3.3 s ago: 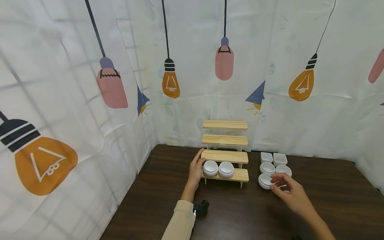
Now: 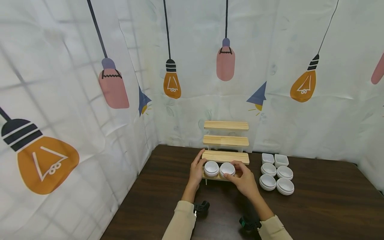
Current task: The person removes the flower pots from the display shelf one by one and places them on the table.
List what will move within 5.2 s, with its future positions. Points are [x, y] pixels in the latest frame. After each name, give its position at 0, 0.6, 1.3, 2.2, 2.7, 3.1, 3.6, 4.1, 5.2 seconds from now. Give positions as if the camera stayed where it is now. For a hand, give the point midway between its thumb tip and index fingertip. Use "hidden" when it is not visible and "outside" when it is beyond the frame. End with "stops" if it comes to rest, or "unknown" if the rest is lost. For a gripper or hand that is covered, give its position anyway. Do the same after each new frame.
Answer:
round white flower pot: [227, 170] [229, 169] [231, 169] [235, 166] [236, 167] [237, 167] [241, 171] [244, 176] [256, 183]
right hand: [222, 171] [225, 169] [226, 169] [229, 166] [231, 166] [231, 167] [236, 170] [239, 175] [251, 184]

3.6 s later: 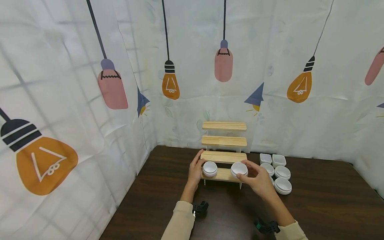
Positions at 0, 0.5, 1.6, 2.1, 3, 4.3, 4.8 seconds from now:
round white flower pot: [239, 171] [243, 176] [254, 183] [259, 186] [262, 188] [266, 194] [267, 196]
right hand: [234, 170] [238, 175] [249, 184] [254, 186] [257, 187] [262, 195] [262, 197]

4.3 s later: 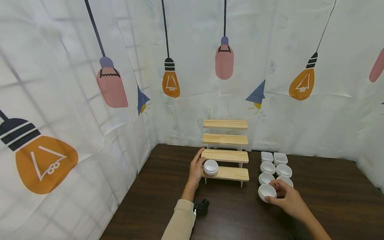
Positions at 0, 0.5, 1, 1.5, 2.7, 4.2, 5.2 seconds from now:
right hand: [263, 194] [263, 196] [265, 197] [266, 197] [267, 198] [260, 191] [232, 176]

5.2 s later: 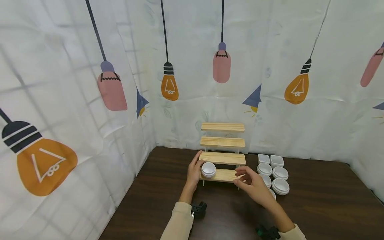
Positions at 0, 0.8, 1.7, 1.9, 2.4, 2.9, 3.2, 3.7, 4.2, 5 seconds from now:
round white flower pot: [209, 170] [209, 170] [209, 170] [209, 170] [208, 170] [209, 170] [209, 171] [211, 170] [213, 170] [220, 170]
right hand: [229, 177] [214, 173] [206, 170] [205, 170] [203, 170] [204, 171] [204, 171] [206, 171] [208, 170] [214, 170]

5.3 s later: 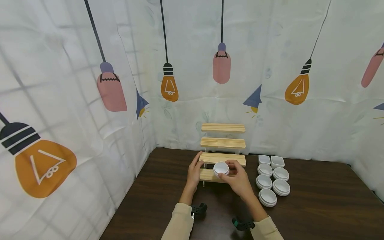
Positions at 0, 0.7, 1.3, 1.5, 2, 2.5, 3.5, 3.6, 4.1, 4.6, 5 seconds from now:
round white flower pot: [221, 170] [225, 168] [230, 166] [231, 166] [234, 165] [235, 165] [246, 171] [247, 172] [253, 175] [258, 179] [263, 182]
right hand: [216, 170] [220, 169] [225, 167] [227, 166] [230, 165] [231, 165] [242, 171] [244, 172] [249, 175] [254, 180] [259, 183]

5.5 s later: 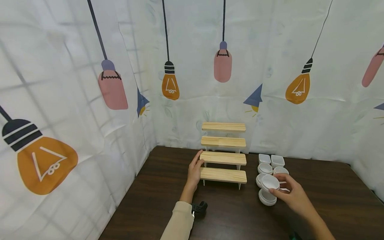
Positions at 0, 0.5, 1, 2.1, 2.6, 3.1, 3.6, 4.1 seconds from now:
round white flower pot: [270, 183] [277, 188] [282, 191] [287, 200] stops
right hand: [267, 185] [274, 190] [281, 193] [284, 201] stops

